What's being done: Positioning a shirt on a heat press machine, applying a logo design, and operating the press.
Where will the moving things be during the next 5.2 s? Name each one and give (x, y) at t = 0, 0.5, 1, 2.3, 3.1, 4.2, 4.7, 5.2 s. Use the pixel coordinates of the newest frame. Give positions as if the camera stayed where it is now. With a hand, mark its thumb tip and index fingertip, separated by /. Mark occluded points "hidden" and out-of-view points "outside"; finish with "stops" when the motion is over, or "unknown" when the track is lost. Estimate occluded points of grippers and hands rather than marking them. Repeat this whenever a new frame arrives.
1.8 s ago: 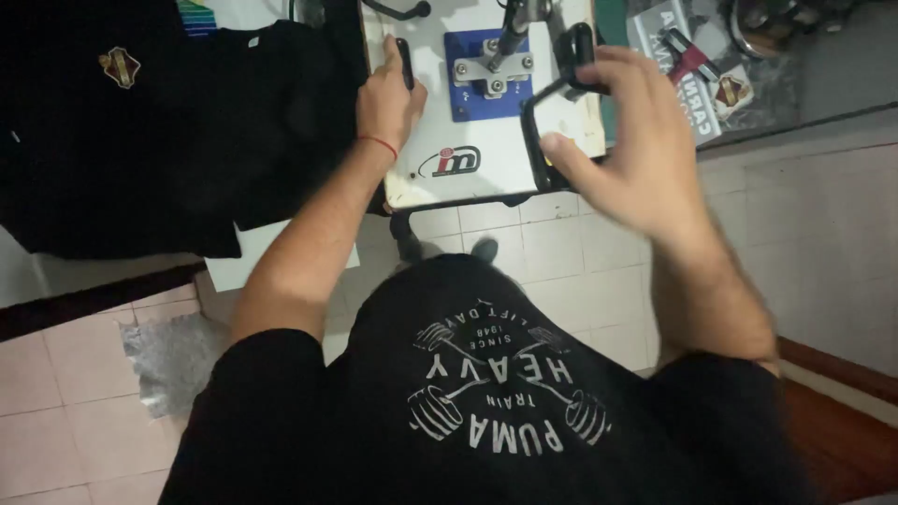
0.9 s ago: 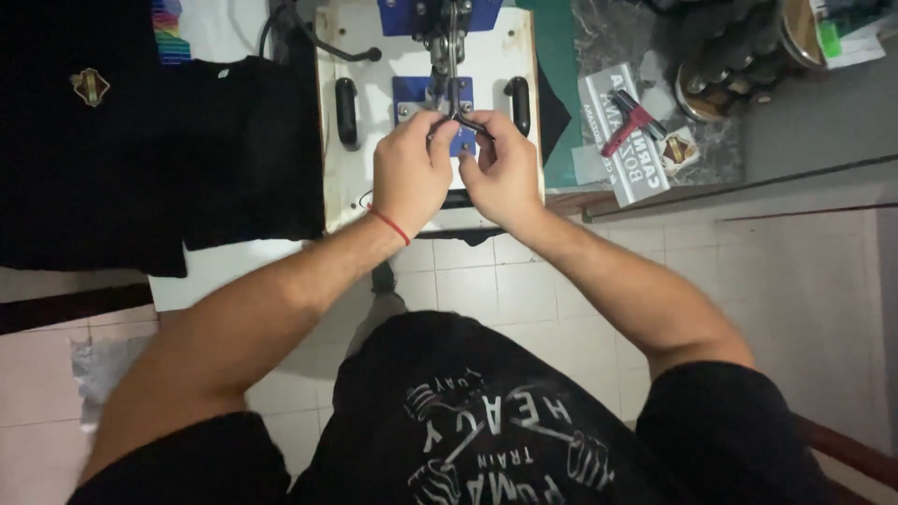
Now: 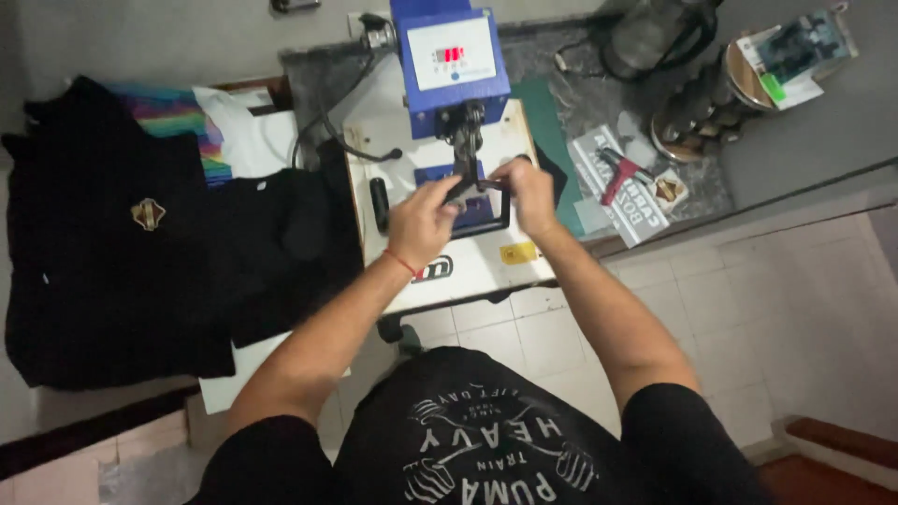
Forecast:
left hand: (455, 209)/(459, 179) (396, 173)/(385, 172) (403, 172)/(388, 178) (384, 172)/(368, 176) (381, 174)/(365, 173) (385, 171)/(368, 170) (391, 171)/(362, 169) (397, 166)/(364, 170)
right hand: (512, 164)/(489, 172) (502, 160)/(509, 154) (493, 163)/(506, 159) (508, 156)/(523, 151) (512, 153)/(523, 153) (513, 154)/(525, 149) (505, 157)/(525, 148) (505, 154)/(525, 145)

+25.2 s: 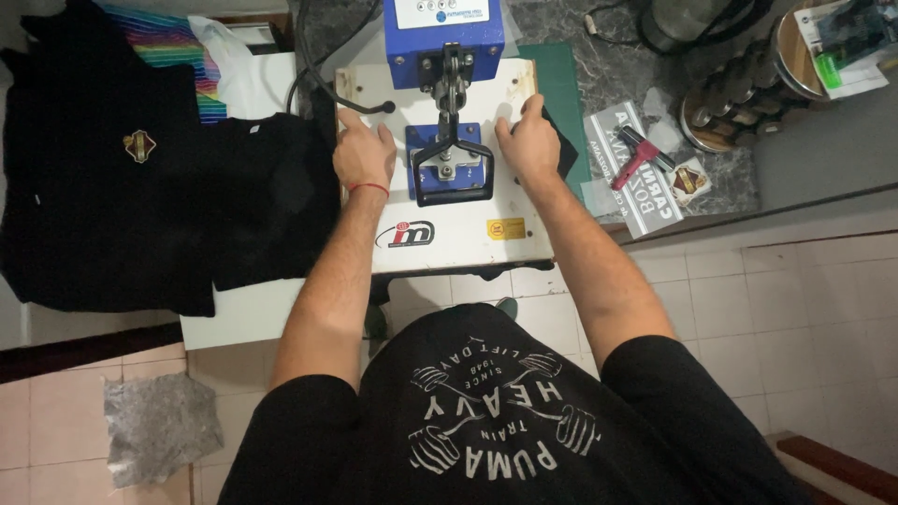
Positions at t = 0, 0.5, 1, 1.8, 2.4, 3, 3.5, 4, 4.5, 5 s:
left hand: (382, 127)/(350, 119) (383, 128)/(348, 119) (383, 127)/(348, 119) (381, 125)/(343, 117) (381, 127)/(353, 122) (384, 128)/(355, 121) (385, 129)/(358, 122) (387, 132)/(357, 122) (408, 133)/(411, 129) (440, 148)/(427, 154)
right hand: (501, 121)/(525, 112) (500, 121)/(525, 110) (499, 122)/(525, 113) (502, 121)/(521, 121) (502, 122)/(522, 121) (503, 122)/(522, 122) (503, 122)/(522, 123) (500, 123)/(526, 116) (498, 116)/(483, 122) (465, 140)/(452, 145)

